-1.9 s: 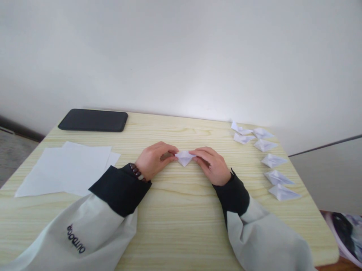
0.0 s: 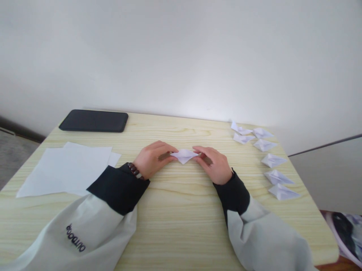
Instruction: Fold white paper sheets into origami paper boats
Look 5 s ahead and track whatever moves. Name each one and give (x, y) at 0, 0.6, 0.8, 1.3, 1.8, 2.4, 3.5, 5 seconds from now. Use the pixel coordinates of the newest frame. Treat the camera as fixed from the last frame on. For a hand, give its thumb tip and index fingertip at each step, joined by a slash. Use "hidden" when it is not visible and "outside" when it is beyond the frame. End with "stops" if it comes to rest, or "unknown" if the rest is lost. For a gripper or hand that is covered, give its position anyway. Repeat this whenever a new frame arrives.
white origami paper boat: (185, 156) (184, 156) (184, 156) (184, 157) (184, 157) (185, 157) (184, 155) (244, 149)
left hand: (177, 157)/(178, 153) (177, 157)/(179, 154) (177, 160)/(181, 154) (179, 162)/(181, 160) (179, 164)/(185, 162) (180, 164)/(185, 162) (175, 157)/(175, 154) (183, 166)/(185, 151)
right hand: (195, 158)/(192, 151) (197, 158)/(190, 158) (197, 157)/(190, 157) (194, 159)/(189, 158) (194, 159)/(189, 158) (193, 160)/(188, 158) (198, 155)/(194, 153) (229, 151)/(227, 146)

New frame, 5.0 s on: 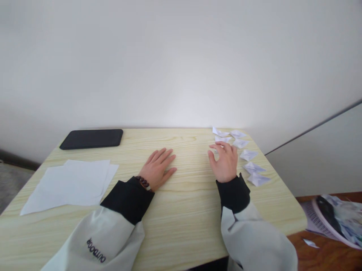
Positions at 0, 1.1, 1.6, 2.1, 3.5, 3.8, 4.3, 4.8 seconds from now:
white paper sheet: (83, 181) (83, 184) (92, 181) (93, 180) (106, 165) (140, 168) (168, 160) (173, 162)
stack of white paper sheets: (58, 187) (58, 187) (72, 182) (74, 181) (106, 190) (97, 177) stops
left hand: (175, 169)/(176, 156) (91, 191)/(92, 180) (99, 185)/(86, 172) (97, 184)/(94, 170) (96, 176)/(106, 163) (136, 188)/(150, 171) (179, 191)/(179, 164) (162, 162)/(161, 152)
right hand: (211, 151)/(209, 147) (169, 170)/(165, 166) (169, 170)/(165, 166) (169, 170)/(165, 166) (169, 171)/(165, 166) (172, 167)/(169, 161) (187, 155)/(184, 151) (182, 158)/(182, 151)

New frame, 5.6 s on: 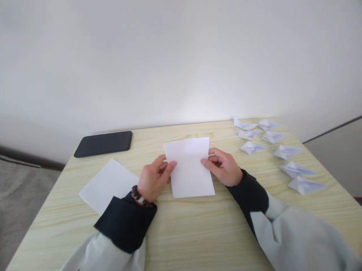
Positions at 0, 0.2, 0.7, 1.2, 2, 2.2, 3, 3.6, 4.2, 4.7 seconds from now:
white paper sheet: (189, 167) (192, 165) (192, 173) (192, 172) (190, 175) (190, 175) (190, 175) (190, 177) (190, 181) (190, 186)
left hand: (177, 163)/(175, 159) (181, 165)/(177, 153) (177, 164)/(181, 157) (182, 167)/(180, 160) (182, 167)/(182, 162) (182, 167)/(182, 163) (183, 167)/(182, 162) (184, 167)/(182, 166) (184, 169)/(183, 169) (186, 171)/(186, 173)
right hand: (202, 162)/(201, 160) (205, 158)/(202, 154) (208, 162)/(196, 159) (215, 153)/(199, 146) (198, 164)/(193, 161) (198, 165)/(193, 161) (198, 165)/(193, 162) (198, 167)/(194, 163) (194, 169)/(190, 165) (191, 172)/(191, 174)

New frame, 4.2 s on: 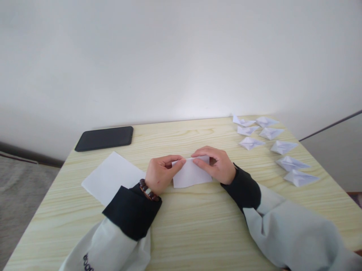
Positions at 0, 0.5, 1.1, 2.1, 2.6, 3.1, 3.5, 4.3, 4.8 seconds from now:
left hand: (186, 161)/(184, 162) (188, 163)/(187, 165) (184, 159)/(182, 159) (185, 163)/(183, 163) (181, 163)/(182, 164) (176, 154)/(180, 157) (185, 158)/(184, 159) (189, 167)/(191, 159) (188, 167)/(192, 157)
right hand: (195, 161)/(191, 158) (192, 164)/(193, 166) (202, 160)/(204, 162) (198, 161)/(198, 163) (202, 158)/(201, 162) (203, 155)/(202, 158) (198, 155)/(200, 154) (204, 164)/(195, 159) (205, 167)/(194, 163)

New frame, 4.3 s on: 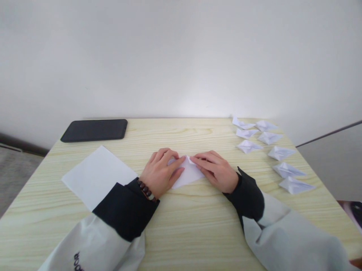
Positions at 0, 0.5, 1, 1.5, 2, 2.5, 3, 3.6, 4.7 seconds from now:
white paper sheet: (187, 172) (187, 172) (186, 172) (186, 172) (187, 173) (190, 172) (186, 175) (183, 182) (189, 178)
left hand: (182, 168)/(186, 159) (182, 167)/(186, 157) (182, 168)/(186, 159) (182, 168)/(187, 159) (183, 167)/(189, 159) (182, 167)/(187, 159) (184, 168)/(182, 158) (184, 164)/(185, 167) (179, 164)/(184, 162)
right hand: (199, 166)/(189, 160) (199, 169)/(188, 164) (200, 169)/(190, 166) (199, 169)/(190, 166) (195, 167)/(189, 161) (209, 172)/(202, 169) (194, 164)/(190, 158) (190, 167)/(189, 169) (197, 159)/(194, 155)

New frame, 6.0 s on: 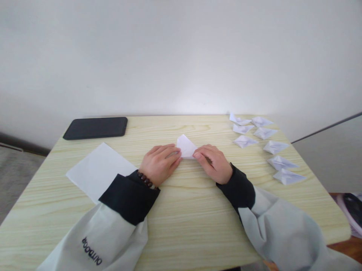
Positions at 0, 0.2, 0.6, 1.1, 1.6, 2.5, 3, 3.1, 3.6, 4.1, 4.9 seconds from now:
white paper sheet: (186, 148) (185, 147) (187, 149) (187, 149) (187, 149) (189, 150) (189, 150) (189, 150) (190, 149) (191, 157) (188, 163)
left hand: (179, 158)/(181, 157) (179, 159)/(182, 158) (183, 167)/(187, 161) (182, 167)/(190, 158) (181, 168)/(190, 159) (187, 172)/(189, 160) (186, 173)/(189, 161) (187, 172)/(189, 161) (186, 172)/(188, 162) (184, 167)/(181, 169) (182, 163)/(185, 157)
right hand: (194, 156)/(193, 159) (195, 155)/(194, 158) (194, 152)/(196, 154) (195, 152)/(198, 154) (194, 152)/(198, 154) (200, 157)/(196, 145) (199, 156)/(199, 145) (198, 157)/(197, 146) (194, 159)/(197, 146) (200, 153)/(195, 147) (193, 158)/(189, 146)

